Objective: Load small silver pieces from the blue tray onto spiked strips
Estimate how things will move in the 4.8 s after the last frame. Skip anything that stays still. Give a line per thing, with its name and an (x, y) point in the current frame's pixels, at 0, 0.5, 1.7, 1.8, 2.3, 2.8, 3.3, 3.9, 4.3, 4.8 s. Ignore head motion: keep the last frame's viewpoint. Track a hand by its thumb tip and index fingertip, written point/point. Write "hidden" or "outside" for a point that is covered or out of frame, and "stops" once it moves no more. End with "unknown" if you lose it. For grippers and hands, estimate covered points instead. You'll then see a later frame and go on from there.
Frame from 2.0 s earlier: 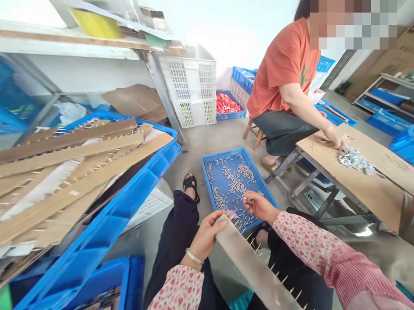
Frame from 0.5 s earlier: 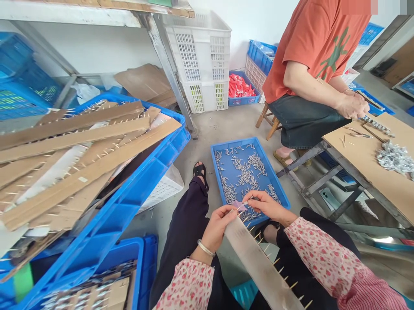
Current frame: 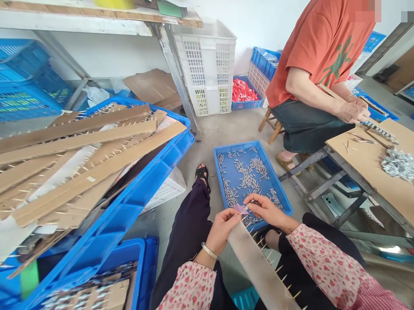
small silver piece: hidden hidden (259, 213) (256, 212) (247, 205) (246, 204) (245, 206) (244, 208) (242, 212) (247, 204)
left hand: (243, 215)/(241, 219) (241, 214)/(238, 221) (240, 214)/(236, 210) (240, 214)/(236, 210) (240, 214)/(236, 210) (240, 215)/(236, 211) (240, 215)/(237, 212) (241, 214)/(237, 212) (240, 217)/(235, 217) (237, 216)/(237, 212)
right hand: (248, 205)/(246, 205) (246, 205)/(247, 208) (252, 201)/(250, 200) (251, 202)/(250, 201) (249, 202)/(251, 202) (249, 201)/(253, 202) (246, 206)/(250, 206) (246, 207)/(248, 208) (244, 210)/(246, 214) (248, 204)/(250, 208)

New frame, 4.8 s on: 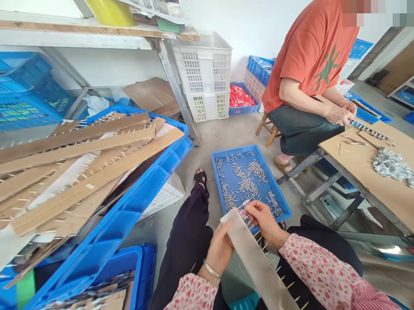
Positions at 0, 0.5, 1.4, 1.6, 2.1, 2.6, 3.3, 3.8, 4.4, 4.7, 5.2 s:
small silver piece: (244, 208) (241, 205) (242, 206) (242, 206) (243, 205) (240, 209) (242, 205) (238, 202) stops
small silver piece: hidden (256, 216) (247, 208) (246, 208) (244, 211) (242, 215) (246, 209) (242, 205) stops
small silver piece: hidden hidden hidden hidden hidden hidden hidden (255, 215) (256, 214) (247, 211) (246, 211)
right hand: (245, 207)/(247, 211) (252, 205)/(250, 202) (247, 204)/(251, 207) (247, 204)/(251, 206) (244, 207)/(247, 211) (243, 211)/(244, 216) (249, 205)/(249, 207) (251, 205)/(253, 203) (251, 203)/(252, 205) (248, 209)/(246, 209) (247, 208)/(249, 210)

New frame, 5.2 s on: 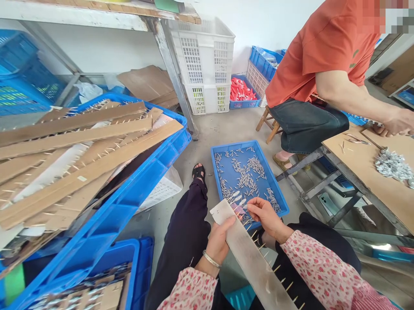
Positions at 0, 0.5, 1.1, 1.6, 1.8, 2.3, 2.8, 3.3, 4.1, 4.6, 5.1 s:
small silver piece: (246, 208) (245, 208) (245, 209) (243, 211) (241, 213) (244, 206) (237, 203) (238, 202) (240, 203) (240, 203) (235, 201)
small silver piece: hidden hidden hidden hidden hidden hidden (254, 205) (253, 201) (245, 208) (244, 208) (241, 211)
right hand: (247, 205)/(249, 207) (247, 205)/(248, 208) (247, 204)/(249, 207) (244, 206)/(247, 211) (242, 209)/(245, 214) (248, 202)/(248, 204) (253, 197)/(253, 198) (253, 198)/(250, 199) (245, 202)/(243, 206) (245, 203)/(242, 202) (242, 208)/(239, 209)

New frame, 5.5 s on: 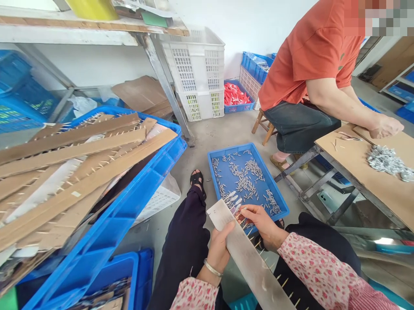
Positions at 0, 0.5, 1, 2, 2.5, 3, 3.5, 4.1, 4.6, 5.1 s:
gray spiked cardboard strip: (250, 261) (248, 264) (231, 247) (248, 264) (247, 255) stops
small silver piece: (232, 194) (219, 191) (210, 193) (225, 189) (229, 186) (229, 187) (229, 188) (227, 188) stops
small silver piece: (234, 198) (221, 194) (213, 197) (228, 193) (231, 190) (231, 191) (232, 191) (230, 191) stops
small silver piece: (238, 201) (225, 198) (217, 201) (231, 197) (234, 194) (235, 194) (235, 196) (233, 195) stops
small silver piece: (230, 205) (225, 203) (217, 207) (231, 203) (234, 200) (234, 200) (234, 202) (233, 201) stops
small silver piece: (239, 211) (230, 205) (222, 209) (235, 205) (238, 202) (239, 203) (239, 204) (237, 203) stops
small silver piece: hidden hidden hidden (258, 211) (247, 211) (244, 209) (240, 211) (240, 211) (238, 208) (238, 208)
small silver piece: hidden hidden hidden hidden hidden hidden hidden hidden (257, 215) (246, 209)
left hand: (236, 222)/(236, 215) (228, 227)/(227, 222) (214, 190)/(211, 187) (232, 221)/(231, 215) (234, 218)/(234, 213) (234, 219)/(233, 215) (235, 219)/(235, 215) (233, 219)/(233, 216) (234, 222)/(231, 211) (233, 221)/(230, 210)
right hand: (241, 210)/(238, 212) (251, 206)/(252, 209) (236, 235)/(237, 226) (254, 206)/(254, 204) (247, 205)/(250, 208) (245, 202)/(251, 206) (239, 208)/(244, 211) (244, 205)/(243, 206) (249, 203)/(247, 203) (247, 209)/(247, 209)

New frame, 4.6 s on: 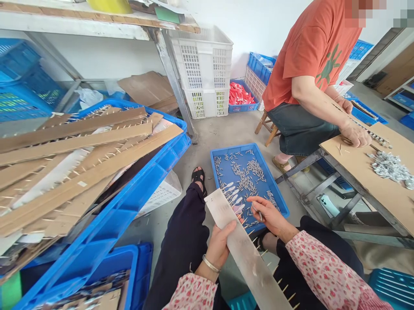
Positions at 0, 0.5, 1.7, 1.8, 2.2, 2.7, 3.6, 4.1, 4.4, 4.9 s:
small silver piece: (259, 214) (249, 208) (245, 213) (244, 213) (242, 214) (242, 205) stops
small silver piece: hidden hidden hidden hidden hidden (252, 207) (249, 210) (248, 211) (247, 214) (245, 217)
left hand: (237, 220)/(234, 210) (236, 219)/(233, 208) (238, 219)/(235, 211) (238, 220)/(235, 212) (237, 221)/(235, 214) (236, 220)/(234, 212) (238, 221)/(238, 214) (238, 220)/(237, 212) (241, 222)/(238, 215) (241, 223)/(238, 219)
right hand: (253, 202)/(250, 202) (250, 207)/(249, 208) (246, 206)/(249, 215) (245, 207)/(250, 216) (243, 209)/(248, 217) (251, 208)/(252, 203) (250, 206)/(254, 209) (249, 207)/(252, 210) (247, 208)/(251, 213) (245, 211)/(248, 216)

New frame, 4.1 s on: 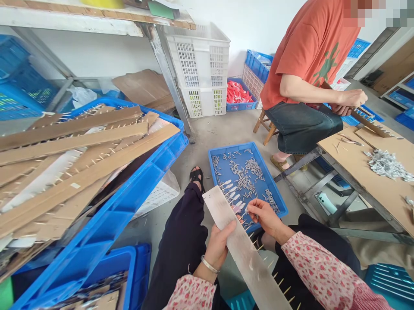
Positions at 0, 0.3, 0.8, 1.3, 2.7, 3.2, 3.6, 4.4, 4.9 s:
gray spiked cardboard strip: (244, 251) (244, 251) (242, 252) (249, 252) (243, 248) (243, 248) (242, 250) (253, 253) (245, 245)
small silver piece: (227, 182) (228, 183) (227, 183) (223, 183) (224, 179) (225, 180) (225, 183) (225, 185) (217, 175)
small silver piece: (230, 185) (230, 187) (229, 187) (225, 186) (227, 183) (227, 184) (227, 186) (228, 188) (220, 178)
small silver piece: (233, 189) (233, 190) (233, 191) (229, 189) (230, 186) (230, 187) (230, 190) (231, 191) (224, 181)
small silver piece: (232, 195) (233, 195) (232, 196) (229, 194) (230, 192) (230, 193) (230, 195) (231, 196) (224, 187)
small silver piece: (236, 197) (237, 198) (236, 199) (233, 196) (234, 194) (234, 195) (234, 197) (235, 198) (229, 189)
small silver piece: (239, 203) (239, 204) (238, 205) (236, 201) (237, 200) (237, 201) (237, 203) (238, 203) (232, 195)
small silver piece: (242, 206) (241, 205) (241, 205) (240, 204) (241, 203) (240, 204) (240, 206) (241, 205) (235, 197)
small silver piece: (246, 210) (245, 213) (243, 217) (244, 208) (244, 208) hidden hidden hidden (239, 203)
small silver piece: hidden hidden hidden hidden (250, 213) (246, 215) (243, 216) (246, 211) (243, 208)
left hand: (236, 220)/(235, 212) (239, 222)/(236, 214) (239, 223)/(236, 218) (237, 223)/(234, 209) (236, 223)/(233, 208) (237, 224)/(236, 214) (238, 224)/(233, 211) (240, 229)/(240, 215) (233, 222)/(235, 217)

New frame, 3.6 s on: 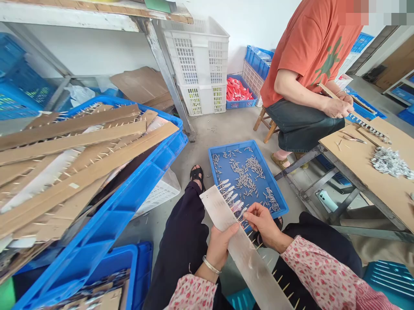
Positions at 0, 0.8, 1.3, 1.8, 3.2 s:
gray spiked cardboard strip: (243, 249) (254, 252) (246, 244) (238, 243) (238, 241)
small silver piece: (225, 182) (225, 184) (217, 174) (221, 173) (223, 173)
small silver piece: (227, 185) (228, 187) (220, 177) (222, 177) (225, 177)
small silver piece: (230, 189) (231, 190) (224, 180) (226, 180) (228, 181)
small silver piece: (230, 194) (231, 195) (223, 186) (225, 186) (228, 186)
small silver piece: (234, 196) (235, 197) (229, 188) (230, 188) (232, 188)
small silver piece: (237, 202) (239, 202) (232, 194) stops
small silver piece: (241, 205) (242, 204) (236, 196) stops
small silver piece: hidden hidden hidden (250, 207) (248, 215)
left hand: (239, 223)/(233, 209) (240, 228)/(240, 214) (234, 221)/(236, 216) (236, 223)/(233, 213) (239, 223)/(238, 218)
right hand: (243, 213)/(249, 215) (246, 210)/(252, 212) (253, 204)/(253, 200) (252, 205)/(253, 211) (248, 207)/(252, 215)

